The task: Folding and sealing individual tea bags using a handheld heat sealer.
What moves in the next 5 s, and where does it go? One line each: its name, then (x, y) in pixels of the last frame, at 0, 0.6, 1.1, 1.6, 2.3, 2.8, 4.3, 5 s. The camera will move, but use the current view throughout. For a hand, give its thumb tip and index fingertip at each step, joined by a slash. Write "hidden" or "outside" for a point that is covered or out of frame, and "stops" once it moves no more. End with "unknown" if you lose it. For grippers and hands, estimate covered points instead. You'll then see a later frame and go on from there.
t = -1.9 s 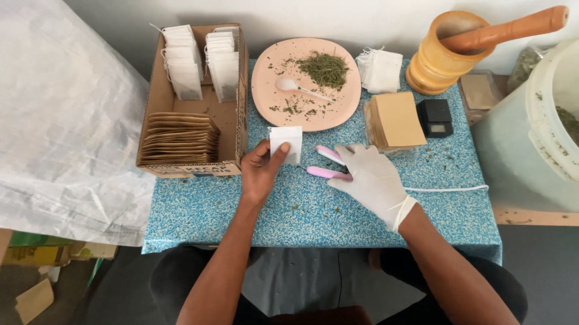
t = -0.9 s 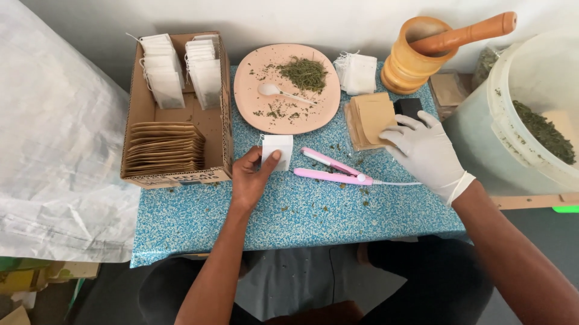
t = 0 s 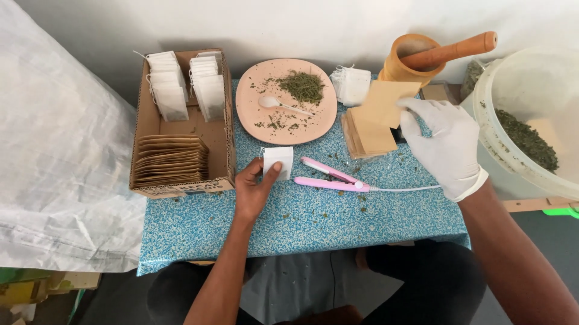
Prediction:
white tea bag: (278, 162) (283, 173) (297, 181) (302, 184) (295, 182) (297, 180) hidden hidden
brown paper pouch: (387, 104) (311, 158) (296, 190) (298, 190) (292, 188) (289, 189) (290, 171) (294, 178)
left hand: (278, 167)/(280, 158) (286, 177)/(285, 174) (298, 183)/(300, 185) (304, 187)/(305, 189) (300, 183)/(304, 184) (299, 185)/(300, 182) (290, 170)/(284, 178) (289, 181)/(286, 192)
right hand: (411, 112)/(400, 107) (337, 145)/(327, 148) (316, 175)/(304, 175) (326, 156)/(314, 141) (311, 181)/(292, 161) (317, 177)/(301, 180) (295, 176)/(309, 185) (304, 176)/(311, 182)

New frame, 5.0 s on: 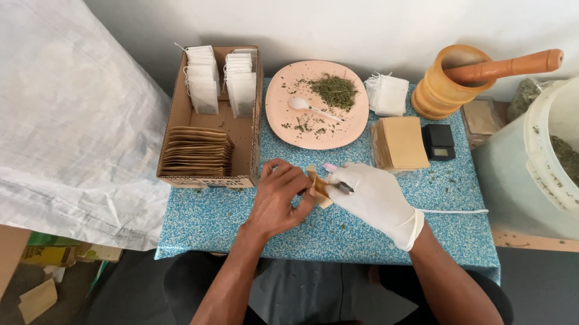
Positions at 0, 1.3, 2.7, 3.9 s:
white tea bag: hidden hidden (355, 179) (334, 166)
brown paper pouch: (318, 188) (335, 211) (326, 197) (316, 184)
left hand: (311, 189)/(307, 199) (340, 229)/(348, 184) (348, 222)/(327, 157) (341, 202)/(308, 148)
right hand: (327, 185)/(334, 192) (338, 212)/(344, 211) (359, 182)/(356, 171) (334, 178)/(334, 165)

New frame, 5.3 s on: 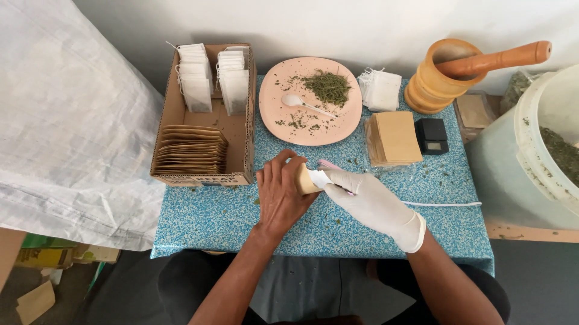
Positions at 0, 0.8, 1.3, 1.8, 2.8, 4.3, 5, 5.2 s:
brown paper pouch: (306, 181) (307, 184) (309, 187) (312, 189) (318, 168) (315, 182) (314, 177) (313, 171)
left hand: (316, 183)/(303, 160) (317, 183)/(308, 169) (319, 184)/(310, 172) (323, 186)/(312, 176) (289, 169)/(287, 139) (309, 182)/(318, 178) (309, 171)/(322, 182) (302, 165)/(316, 183)
right hand: (322, 185)/(309, 171) (305, 199)/(290, 188) (303, 204)/(291, 195) (304, 208)/(291, 191) (325, 184)/(310, 169) (321, 216)/(302, 184) (326, 193)/(313, 179) (327, 185)/(318, 169)

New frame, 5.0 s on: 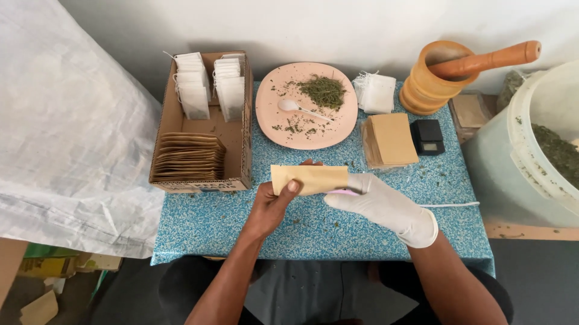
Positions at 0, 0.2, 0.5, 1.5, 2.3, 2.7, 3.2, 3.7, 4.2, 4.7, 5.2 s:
brown paper pouch: (309, 180) (308, 174) (291, 162) (320, 178) (313, 191) (312, 196) (311, 198) (311, 203) (308, 206) stops
left hand: (303, 174)/(316, 184) (296, 168)/(311, 186) (270, 170)/(291, 172) (319, 184)/(323, 184) (317, 186)/(315, 186) (314, 185)/(313, 183) (299, 185)/(298, 191) (302, 186)/(297, 194) (299, 185)/(293, 192) (297, 182)/(298, 177) (290, 183)/(292, 173)
right hand: (321, 195)/(309, 182) (321, 187)/(313, 172) (323, 175)/(329, 151) (317, 187)/(316, 185) (318, 184)/(329, 199) (314, 186)/(313, 188) (310, 188)/(316, 199) (304, 189)/(318, 206) (304, 190)/(312, 203) (309, 189)/(310, 199) (315, 181)/(310, 167)

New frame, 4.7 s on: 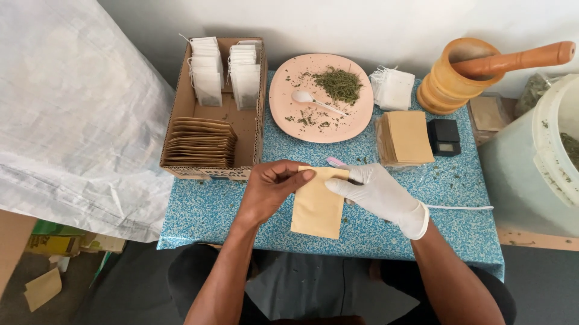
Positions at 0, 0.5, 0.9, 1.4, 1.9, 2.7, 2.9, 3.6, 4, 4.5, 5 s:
pink heat sealer: (338, 164) (338, 164) (338, 164) (338, 164) (338, 164) (360, 165) (390, 152) (361, 159) (356, 157) (356, 157) (351, 165)
brown paper pouch: (319, 201) (316, 198) (313, 197) (318, 189) (316, 165) (304, 163) (310, 165) (322, 176) (320, 175) (321, 176) (324, 182)
left hand: (311, 174)/(311, 169) (304, 175)/(307, 165) (299, 171)/(302, 160) (298, 165)/(301, 155) (315, 167)/(317, 163) (296, 165)/(296, 171) (303, 168)/(276, 185) (318, 178)/(315, 185) (317, 178)/(314, 184) (319, 179)/(315, 186) (317, 186)/(310, 140)
right hand: (323, 182)/(323, 192) (329, 174)/(324, 160) (328, 174)/(321, 157) (332, 171)/(328, 155) (362, 147)/(363, 134) (353, 179)/(359, 163) (384, 171)/(381, 152) (348, 177)/(349, 146) (350, 173)/(348, 146) (349, 172)/(345, 148) (345, 174)/(340, 153)

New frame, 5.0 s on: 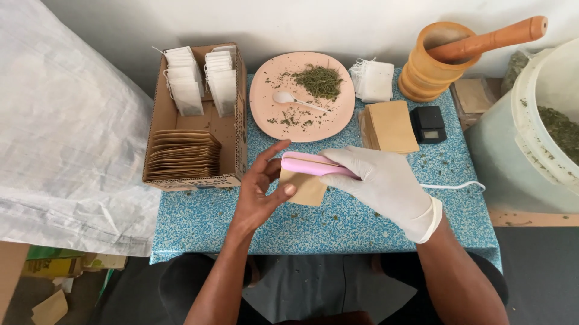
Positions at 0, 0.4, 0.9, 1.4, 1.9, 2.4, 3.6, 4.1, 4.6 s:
pink heat sealer: (319, 165) (306, 172) (302, 176) (301, 174) (301, 171) (302, 171) (305, 182) (308, 185) (310, 183)
brown paper pouch: (304, 183) hidden hidden hidden (293, 173) (294, 173) (295, 203) (296, 210) (298, 211)
left hand: (297, 188)/(287, 142) (292, 175)/(286, 149) (306, 177)/(294, 165) (302, 176)/(290, 161) (289, 173)/(281, 159) (280, 171)/(278, 156) (312, 195)/(297, 165) (309, 198)/(302, 173) (305, 200)/(302, 165)
right hand: (324, 173)/(318, 152) (307, 181)/(308, 168) (306, 184)/(299, 169) (308, 183)/(299, 165) (308, 179)/(298, 162) (311, 178)/(300, 162) (313, 189)/(303, 174) (312, 193)/(306, 177) (313, 193)/(308, 176)

